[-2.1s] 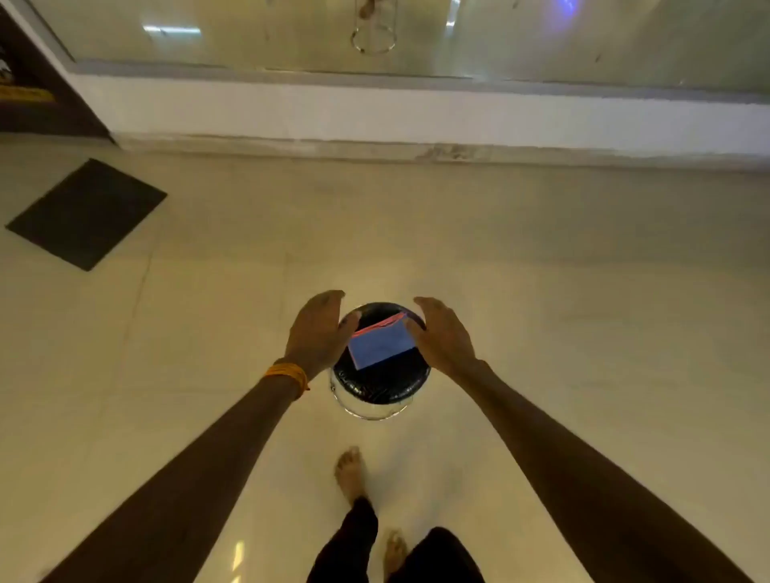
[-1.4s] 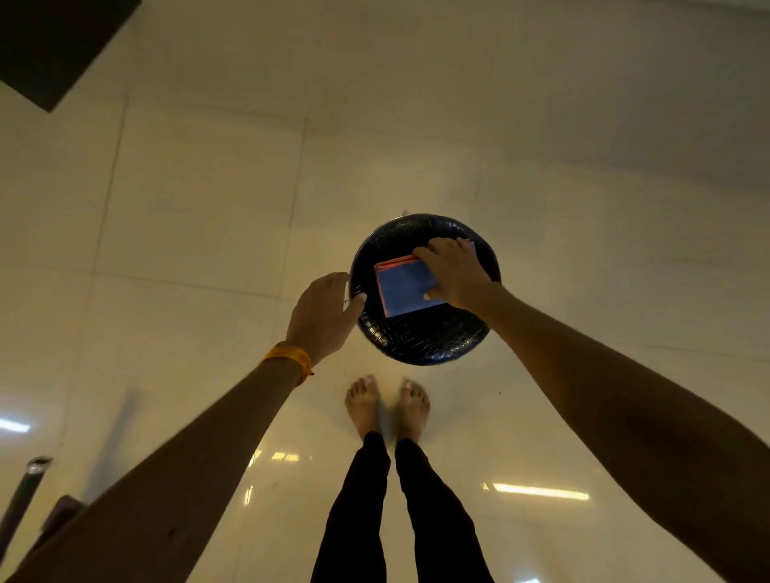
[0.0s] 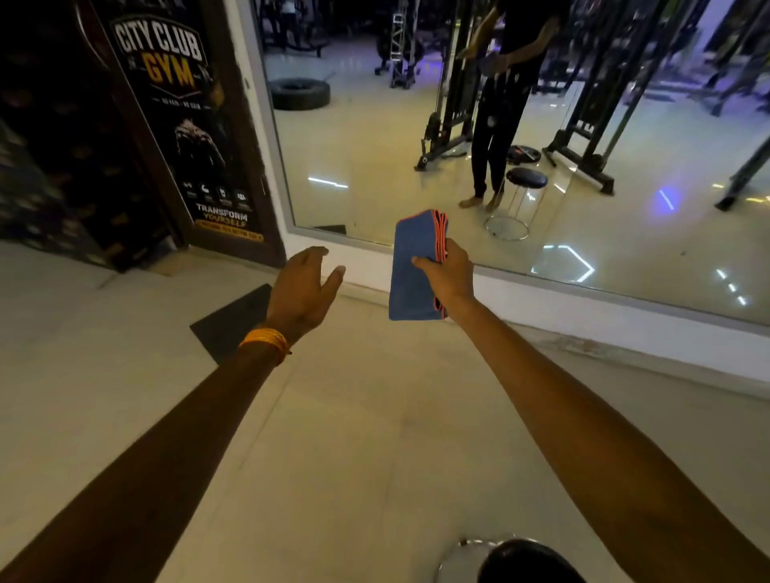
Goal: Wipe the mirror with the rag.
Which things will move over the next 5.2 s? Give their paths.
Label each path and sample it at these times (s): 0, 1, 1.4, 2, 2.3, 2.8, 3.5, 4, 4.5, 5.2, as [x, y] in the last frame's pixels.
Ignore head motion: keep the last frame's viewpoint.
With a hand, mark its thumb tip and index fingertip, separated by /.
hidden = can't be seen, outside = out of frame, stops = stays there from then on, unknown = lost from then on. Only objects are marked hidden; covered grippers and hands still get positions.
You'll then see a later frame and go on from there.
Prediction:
folded blue rag with orange trim: [417, 266] outside outside outside outside outside outside outside outside outside
left hand: [340, 269]/[324, 255] [264, 7]/outside outside outside outside outside outside outside stops
right hand: [418, 260]/[427, 250] outside outside outside outside outside outside outside outside outside

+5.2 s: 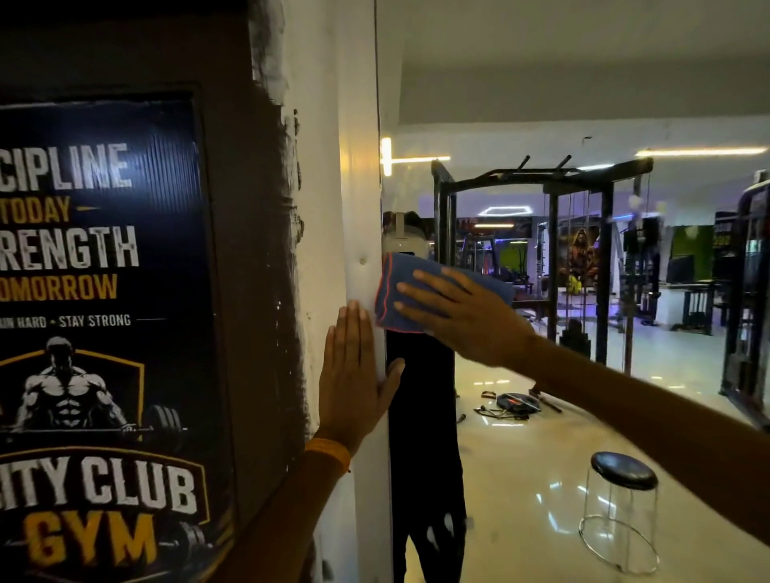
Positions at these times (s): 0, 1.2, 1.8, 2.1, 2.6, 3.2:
folded blue rag with orange trim: [436, 297] [432, 307] [482, 248] [486, 247] [611, 184] [505, 183]
left hand: [398, 354]/[360, 308] [398, 386]/[358, 343] [394, 388]/[359, 337] [389, 274]/[353, 224] [395, 243]/[355, 196] [421, 215]/[385, 162]
right hand: [426, 334]/[396, 305] [413, 337]/[392, 305] [473, 271]/[457, 234] [471, 278]/[455, 240] [586, 196]/[593, 148] [489, 212]/[475, 170]

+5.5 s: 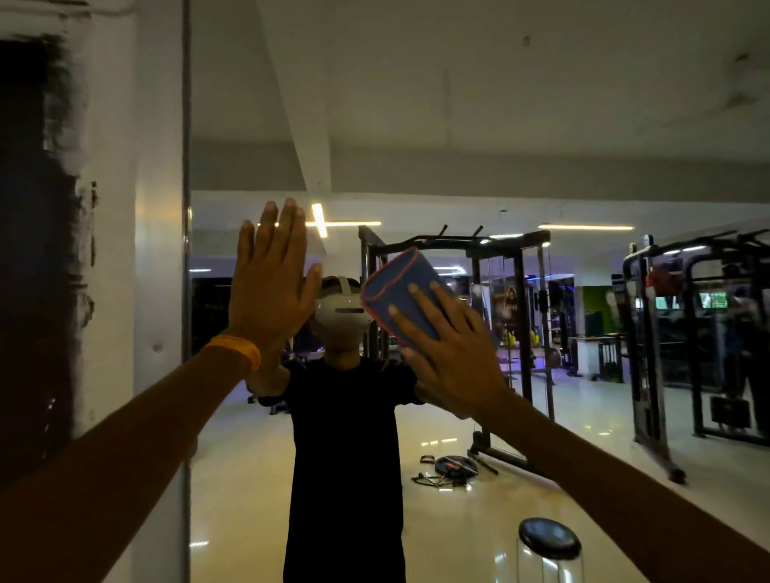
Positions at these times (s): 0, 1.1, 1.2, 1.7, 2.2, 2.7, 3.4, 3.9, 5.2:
folded blue rag with orange trim: [419, 308] [470, 313] [538, 267] [535, 288] [462, 328] [475, 279] [497, 269] [517, 315] [567, 324]
left hand: [319, 261]/[297, 211] [378, 276]/[359, 226] [359, 294]/[340, 244] [345, 310]/[323, 259] [342, 310]/[321, 258] [353, 307]/[328, 255] [396, 266]/[369, 218] [396, 267]/[367, 220] [471, 326]/[452, 277]
right hand: [405, 362]/[389, 315] [454, 338]/[450, 296] [516, 268]/[524, 226] [510, 287]/[519, 248] [444, 347]/[439, 304] [477, 293]/[468, 262] [468, 300]/[463, 256] [507, 341]/[496, 303] [544, 352]/[552, 305]

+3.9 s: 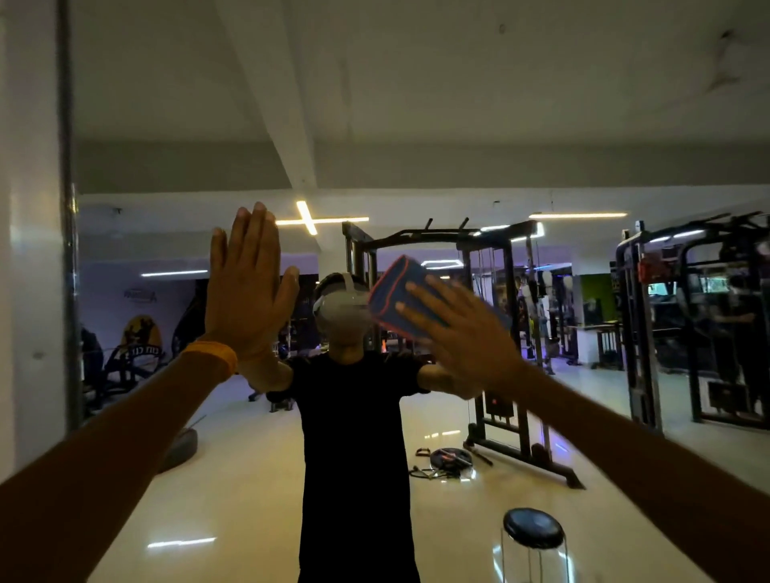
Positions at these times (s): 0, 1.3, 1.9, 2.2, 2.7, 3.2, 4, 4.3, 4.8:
folded blue rag with orange trim: [427, 309] [481, 317] [505, 250] [517, 215] [466, 172] [344, 172] [426, 202] [458, 246] [557, 248]
left hand: [294, 264]/[265, 216] [376, 321]/[356, 272] [389, 307]/[366, 259] [382, 305]/[363, 255] [292, 234]/[270, 189] [247, 200]/[220, 155] [245, 217]/[225, 177] [311, 263]/[295, 221] [370, 280]/[348, 243]
right hand: [421, 335]/[402, 298] [461, 345]/[463, 297] unknown

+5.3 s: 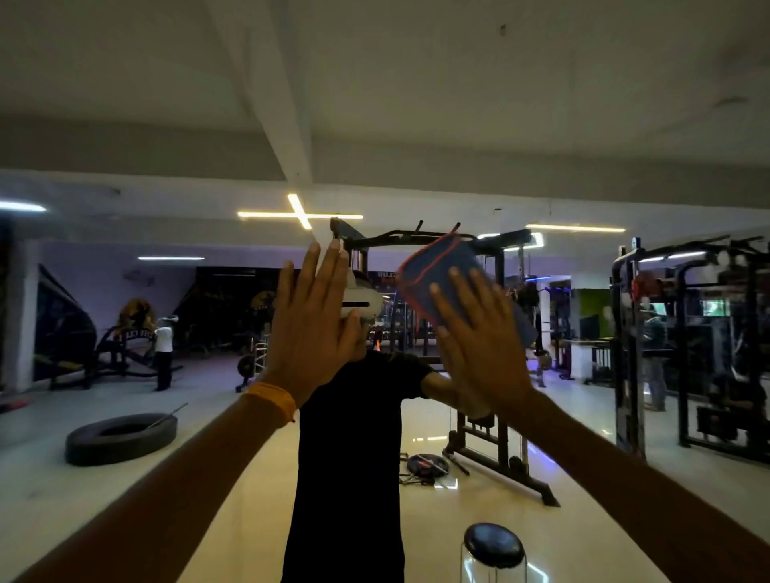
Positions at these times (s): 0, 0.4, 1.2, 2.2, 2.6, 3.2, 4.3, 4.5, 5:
folded blue rag with orange trim: [457, 296] [463, 317] [462, 328] [603, 247] [587, 211] [489, 190] [427, 195] [371, 232] [401, 341]
left hand: [356, 305]/[339, 253] [354, 305]/[338, 254] [381, 293]/[362, 242] [414, 270]/[396, 219] [413, 270]/[396, 221] [358, 208]/[340, 157] [279, 258]/[261, 210] [280, 258]/[261, 210] [288, 273]/[270, 222]
right hand: [440, 325]/[443, 281] [447, 346]/[447, 300] [439, 345]/[428, 303] [601, 225]/[613, 196] [580, 193]/[591, 158] [462, 196]/[471, 146] [419, 191]/[412, 151] [352, 250]/[350, 203] [380, 375]/[377, 326]

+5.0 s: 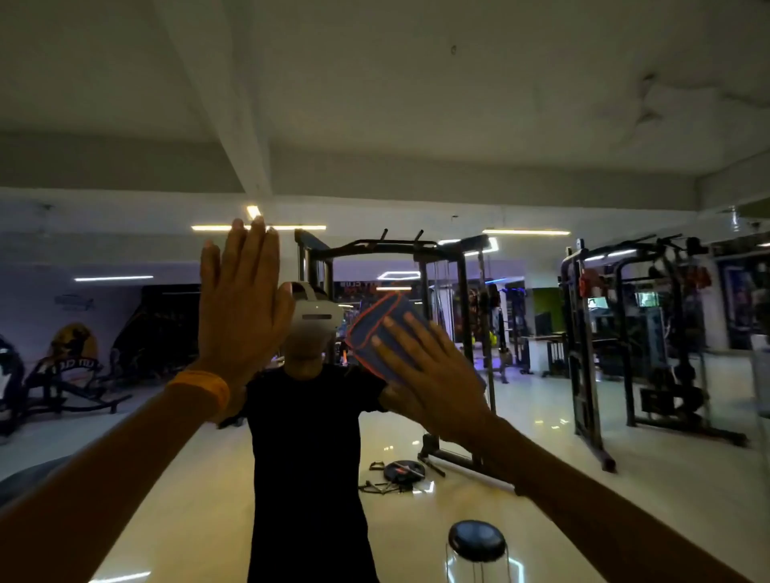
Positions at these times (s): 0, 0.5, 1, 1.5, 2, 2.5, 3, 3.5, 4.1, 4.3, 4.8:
folded blue rag with orange trim: [403, 344] [500, 333] [569, 308] [634, 294] [635, 302] [596, 340] [581, 375] [587, 345] [618, 328] [609, 334] [667, 260]
left hand: [287, 284]/[264, 234] [403, 342]/[384, 299] [410, 343]/[394, 296] [478, 327]/[462, 285] [498, 326]/[487, 282] [549, 318]/[522, 283] [513, 334]/[504, 293] [477, 362]/[461, 321] [480, 363]/[460, 323] [513, 341]/[491, 300] [562, 295]/[545, 256]
right hand: [384, 379]/[379, 331] [480, 368]/[488, 319] [553, 314]/[559, 278] [611, 293]/[635, 257] [609, 308]/[634, 273] [571, 367]/[580, 328] [579, 398]/[561, 373] [582, 365]/[577, 335] [598, 337]/[620, 304] [607, 358]/[595, 320] [659, 273]/[661, 242]

